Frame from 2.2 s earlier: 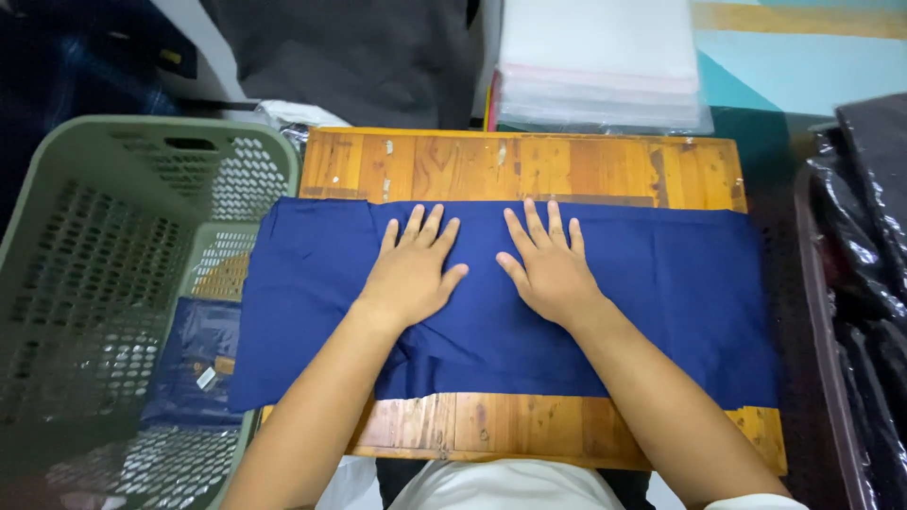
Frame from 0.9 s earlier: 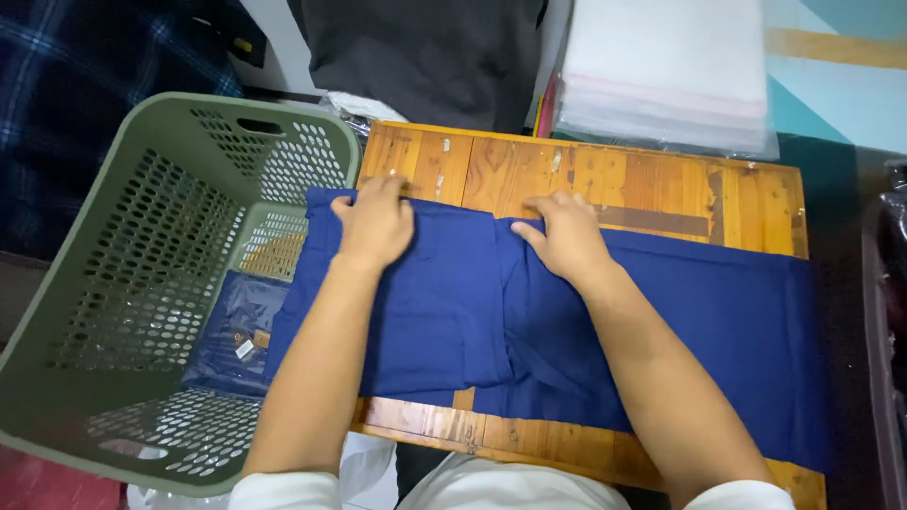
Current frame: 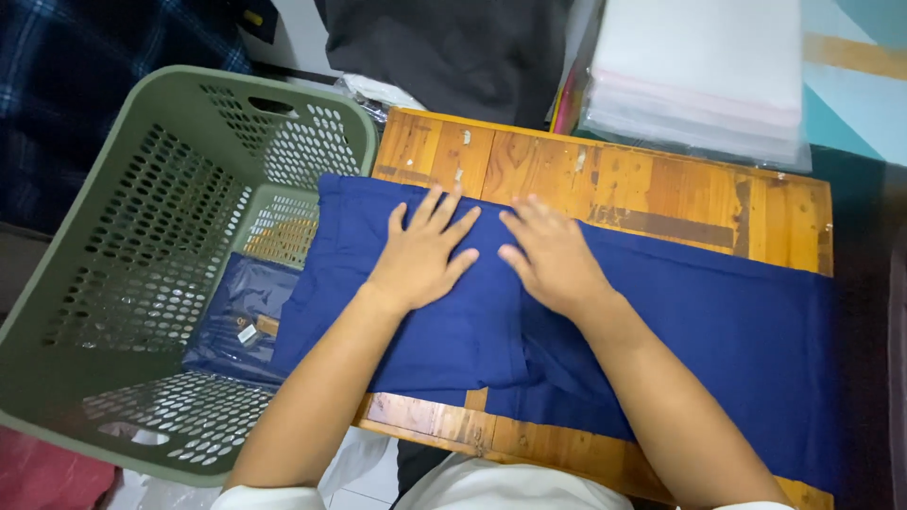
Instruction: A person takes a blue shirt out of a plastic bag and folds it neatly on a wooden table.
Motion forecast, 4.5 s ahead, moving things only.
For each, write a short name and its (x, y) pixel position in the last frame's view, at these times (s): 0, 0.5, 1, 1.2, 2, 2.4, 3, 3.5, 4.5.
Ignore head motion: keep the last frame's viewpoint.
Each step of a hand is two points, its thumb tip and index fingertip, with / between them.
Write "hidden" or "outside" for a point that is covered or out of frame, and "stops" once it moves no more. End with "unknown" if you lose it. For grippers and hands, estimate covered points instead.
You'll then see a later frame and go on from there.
left hand: (472, 253)/(475, 213) (452, 253)/(441, 211) (385, 272)/(367, 235) (365, 329)/(336, 313) (339, 362)/(328, 366) (331, 351)/(310, 334) (373, 305)/(356, 290) (360, 285)/(346, 278) (541, 378)/(552, 324)
right hand: (504, 249)/(502, 216) (487, 289)/(495, 229) (500, 369)/(496, 275) (538, 389)/(529, 325) (544, 383)/(532, 375) (524, 385)/(526, 369) (506, 364)/(491, 335) (501, 369)/(486, 344) (599, 397)/(614, 346)

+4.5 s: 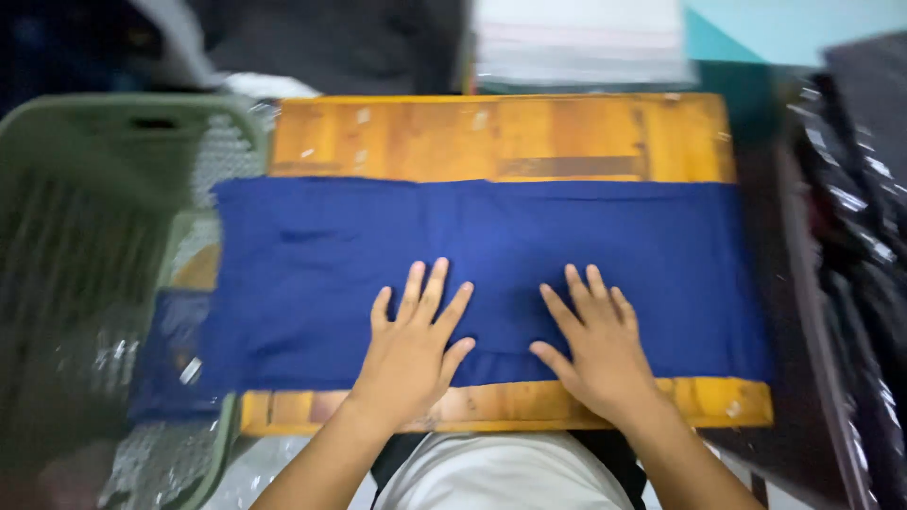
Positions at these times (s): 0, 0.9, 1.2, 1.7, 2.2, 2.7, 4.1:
blue garment: (485, 280) (513, 281) (509, 280) (532, 271) (512, 273) (518, 268) (433, 280)
left hand: (470, 340)/(471, 286) (459, 285)/(450, 232) (401, 290)/(395, 237) (605, 281)/(608, 226) (641, 193)/(643, 173) (701, 196)/(693, 178) (486, 181)/(474, 162)
right hand: (535, 346)/(540, 294) (668, 350)/(683, 322) (641, 348)/(654, 320) (730, 370)/(741, 350) (704, 333)/(740, 318) (715, 327)/(748, 297) (608, 300)/(625, 263)

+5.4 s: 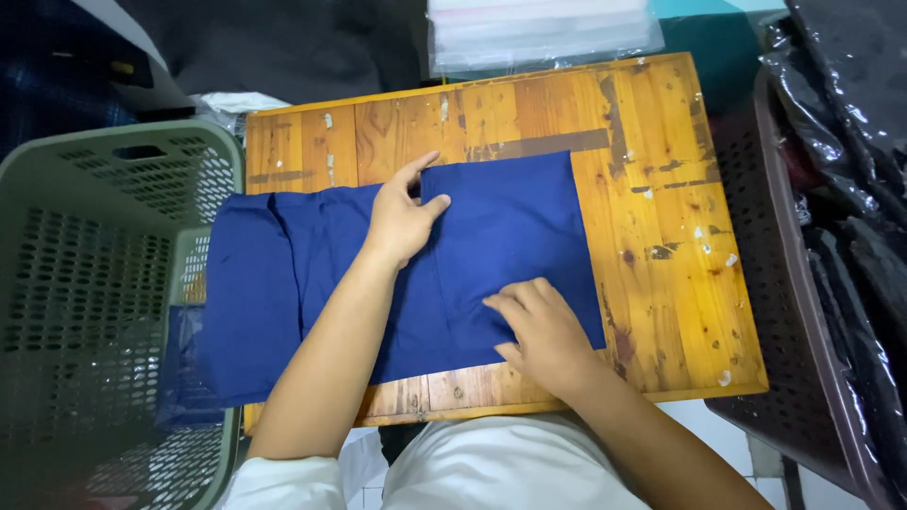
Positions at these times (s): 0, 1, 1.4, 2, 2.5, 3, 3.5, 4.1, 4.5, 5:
blue garment: (401, 279) (464, 270) (472, 269) (468, 269) (460, 269) (453, 273) (436, 269) (411, 270) stops
left hand: (444, 197)/(435, 153) (617, 242)/(594, 193) (595, 207)/(589, 180) (599, 202)/(612, 194) (597, 202)/(608, 185) (582, 211)/(598, 192) (505, 218)/(499, 162) (393, 234)/(378, 185) (389, 232)/(377, 187) (376, 231)/(363, 175)
right hand: (490, 342)/(488, 301) (722, 241)/(723, 212) (581, 311)/(605, 284) (601, 283)/(617, 261) (606, 271)/(626, 234) (619, 272)/(621, 239) (538, 294)/(523, 236) (424, 333)/(400, 269) (405, 339)/(406, 299) (429, 319)/(403, 285)

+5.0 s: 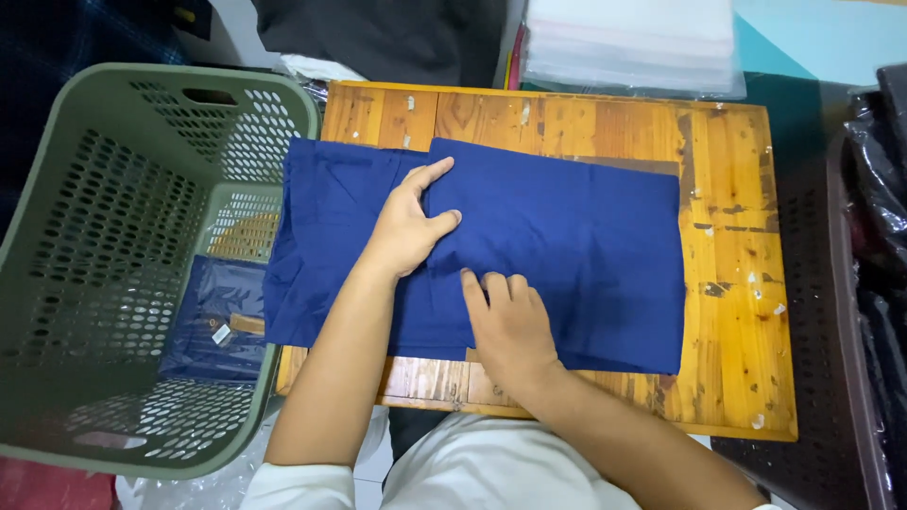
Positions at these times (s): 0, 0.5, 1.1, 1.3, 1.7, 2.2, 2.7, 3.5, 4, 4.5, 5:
blue garment: (479, 255) (466, 261) (450, 256) (453, 255) (454, 258) (501, 260) (524, 264) (517, 258) (517, 259) (512, 259) (510, 262)
left hand: (456, 216)/(453, 160) (432, 200)/(419, 154) (328, 226)/(310, 174) (341, 241)/(314, 184) (360, 291)/(329, 221) (406, 336)/(402, 252) (405, 198)/(391, 171) (416, 189)/(380, 151) (419, 320)/(413, 257) (381, 320)/(387, 303) (378, 218)/(368, 196)
right hand: (482, 313)/(467, 274) (473, 325)/(457, 270) (390, 350)/(379, 292) (507, 258)/(515, 232) (597, 252)/(623, 221) (651, 256)/(651, 233) (632, 220)/(639, 183) (526, 161)/(536, 168) (509, 188)/(518, 159) (450, 304)/(461, 233) (457, 297)/(468, 247)

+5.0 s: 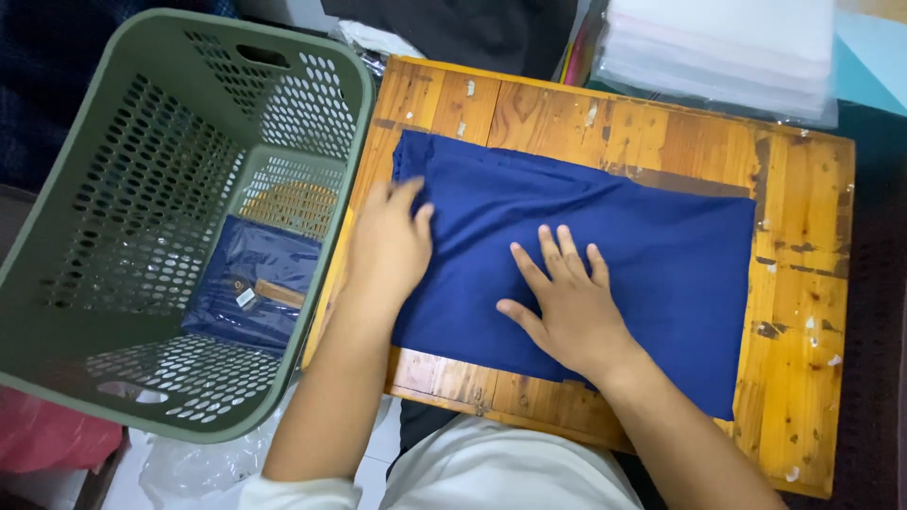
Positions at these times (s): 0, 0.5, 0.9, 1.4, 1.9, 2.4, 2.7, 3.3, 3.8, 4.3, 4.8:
blue garment: (560, 273) (561, 272) (559, 263) (558, 266) (554, 269) (555, 270) (554, 271) (555, 270) (558, 272) (558, 271) (542, 266)
left hand: (428, 210)/(420, 185) (446, 174)/(437, 164) (427, 175)/(420, 128) (414, 206)/(420, 174) (479, 298)/(451, 229) (488, 151)/(483, 153) (477, 139)/(461, 145) (475, 168)/(477, 126) (479, 270)/(443, 212) (394, 306)/(391, 279) (373, 325)/(375, 305)
right hand: (499, 302)/(515, 250) (521, 186)/(517, 162) (479, 149)/(489, 156) (472, 154)/(480, 140) (537, 279)/(556, 215) (617, 179)/(622, 175) (615, 177)/(618, 170) (605, 183)/(622, 166) (538, 288)/(570, 206) (450, 367)/(441, 312) (412, 335)/(407, 298)

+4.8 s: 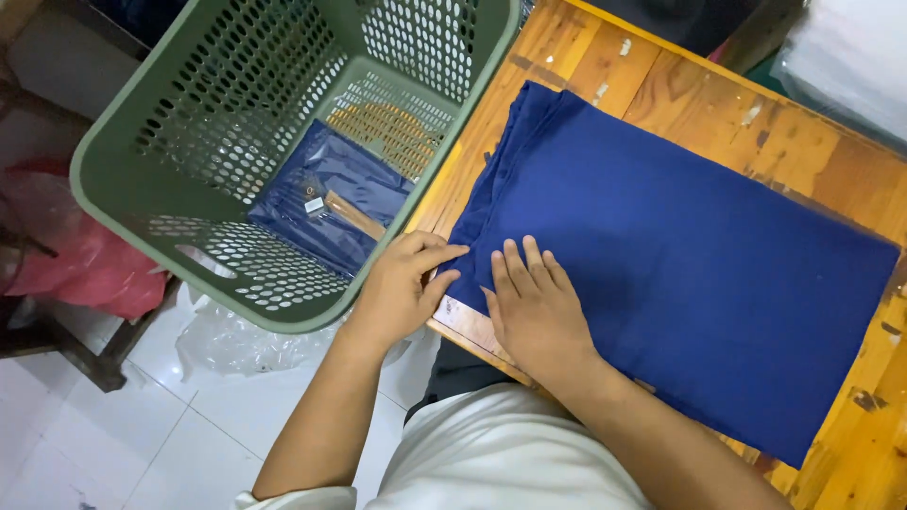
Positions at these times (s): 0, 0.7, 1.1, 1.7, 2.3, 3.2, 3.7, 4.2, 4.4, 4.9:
blue garment: (659, 262) (657, 273) (659, 274) (647, 272) (649, 268) (652, 266) (653, 263) (623, 260) stops
left hand: (460, 269)/(468, 249) (501, 220)/(506, 200) (570, 131)/(571, 120) (556, 97)/(548, 100) (635, 247)/(626, 180) (659, 275)/(659, 210) (638, 226)/(609, 157) (628, 148)/(636, 145) (630, 161)/(634, 151) (609, 96)/(578, 111)
right hand: (489, 291)/(495, 252) (532, 306)/(535, 261) (857, 242)/(853, 225) (839, 233)/(848, 222) (742, 312)/(792, 274) (695, 367)/(752, 322) (739, 340)/(819, 327) (765, 192)/(767, 180) (735, 186)/(740, 190) (759, 189)/(763, 207)

